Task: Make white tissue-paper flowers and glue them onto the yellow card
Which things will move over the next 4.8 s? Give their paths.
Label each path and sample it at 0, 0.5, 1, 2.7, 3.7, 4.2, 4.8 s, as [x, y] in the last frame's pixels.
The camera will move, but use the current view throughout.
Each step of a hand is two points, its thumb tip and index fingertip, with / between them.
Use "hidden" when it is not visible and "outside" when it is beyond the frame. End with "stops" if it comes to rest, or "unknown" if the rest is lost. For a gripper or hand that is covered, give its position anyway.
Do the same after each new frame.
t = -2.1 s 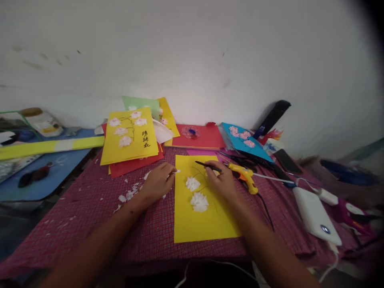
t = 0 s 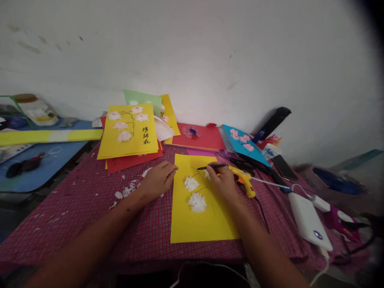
black dual-tip brush pen: [211, 167] [210, 166] [206, 168] [206, 173] [210, 170] [212, 168] [218, 166]
black pen cap: hidden hidden hidden [192, 180] [172, 167] stops
translucent white pen cap: [176, 168] [180, 171] [182, 174] [222, 166] [221, 167] [221, 168] [228, 168]
left hand: [174, 172]/[178, 170] [180, 172]/[179, 171] [183, 174]/[181, 173] [189, 184]/[185, 189] [174, 170]/[175, 168] [174, 171]/[176, 169] [171, 170]/[176, 164]
right hand: [209, 168]/[207, 167] [214, 164]/[211, 165] [208, 168]/[206, 168] [203, 172]/[201, 177] unknown

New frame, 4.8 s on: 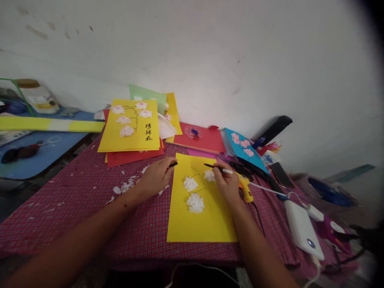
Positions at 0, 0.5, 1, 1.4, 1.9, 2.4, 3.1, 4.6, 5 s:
black dual-tip brush pen: [218, 168] [224, 169] [228, 171] [219, 171] [212, 171] [211, 172] [211, 172] [211, 172] [204, 176]
black pen cap: [173, 165] [176, 165] [175, 164] [174, 166] [174, 166] [175, 167] [175, 167] [180, 173] [184, 177]
translucent white pen cap: [228, 171] [232, 176] [237, 179] [228, 179] [221, 173] [220, 173] [221, 172] [232, 172] [225, 175]
left hand: [172, 168]/[177, 162] [172, 168]/[178, 164] [172, 167]/[178, 164] [172, 169]/[175, 165] [172, 170]/[176, 166] [173, 170]/[176, 167] [174, 170]/[177, 167] [178, 176]/[181, 173] [181, 180]/[185, 179]
right hand: [216, 169]/[214, 166] [221, 168]/[218, 165] [222, 168]/[222, 166] [214, 171]/[212, 167] [208, 172]/[206, 170] [207, 172]/[205, 170] [208, 172]/[205, 171] [209, 173]/[207, 171] [201, 176]/[199, 175]

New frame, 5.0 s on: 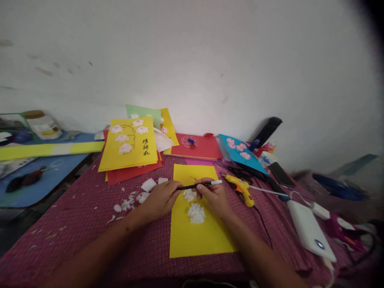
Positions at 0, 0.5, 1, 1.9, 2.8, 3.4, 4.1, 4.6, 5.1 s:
black dual-tip brush pen: [200, 185] [187, 179] [169, 171] [173, 173] stops
black brush pen with brown end: hidden hidden hidden hidden [180, 174] [208, 193] [240, 184] [220, 180] [207, 178]
translucent white pen cap: [217, 182] [200, 174] [179, 167] [181, 169] stops
left hand: [179, 192]/[183, 190] [180, 189]/[183, 185] [165, 178]/[167, 173] [167, 181]/[170, 177] [185, 194]/[191, 192] [190, 202]/[186, 208] [185, 195]/[184, 197] [177, 189]/[177, 190] [178, 191]/[178, 192]
right hand: [198, 186]/[196, 185] [194, 185]/[191, 187] [241, 191]/[239, 193] [240, 197]/[238, 199] [185, 191]/[187, 194] [200, 189]/[198, 199] [231, 178]/[231, 184] unknown

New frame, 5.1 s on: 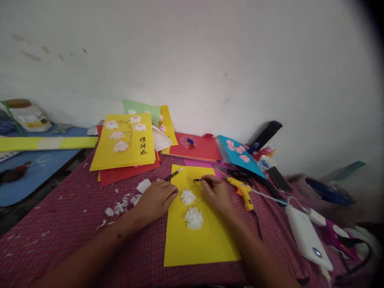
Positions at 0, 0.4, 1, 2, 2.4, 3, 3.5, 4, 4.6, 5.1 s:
black brush pen with brown end: [207, 181] [208, 182] [214, 182] [219, 196] [219, 196] [219, 197] [220, 196] [217, 194] stops
right hand: [203, 182]/[200, 182] [204, 182]/[200, 183] [210, 182]/[208, 182] [215, 196]/[212, 197] [216, 196]/[213, 197] [217, 197]/[214, 198] [217, 196]/[215, 197] [215, 195]/[212, 192] stops

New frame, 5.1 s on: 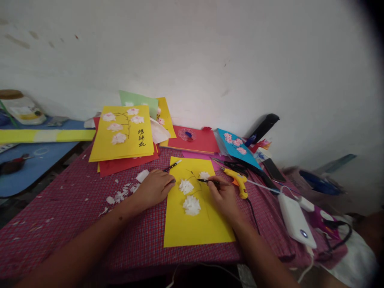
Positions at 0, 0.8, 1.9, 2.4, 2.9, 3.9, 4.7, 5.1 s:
black brush pen with brown end: [212, 182] [215, 183] [223, 203] [223, 203] [222, 203] [226, 204] stops
right hand: [210, 183]/[208, 181] [211, 183]/[209, 181] [220, 202]/[217, 201] [220, 203]/[217, 201] [219, 204]/[216, 203] [224, 204]/[220, 203] stops

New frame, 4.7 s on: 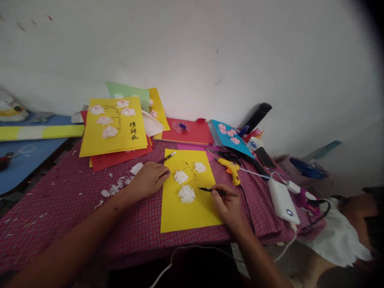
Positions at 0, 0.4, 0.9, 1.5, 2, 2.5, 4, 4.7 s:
black brush pen with brown end: [217, 191] [219, 193] [219, 193] [218, 187] [218, 188] hidden [198, 196] [192, 156]
left hand: [169, 175]/[169, 176] [169, 175]/[168, 176] [169, 175]/[169, 176] [169, 175]/[168, 176] [169, 175]/[169, 175] [172, 178]/[175, 177] [177, 193]/[177, 193] [160, 169]/[161, 169]

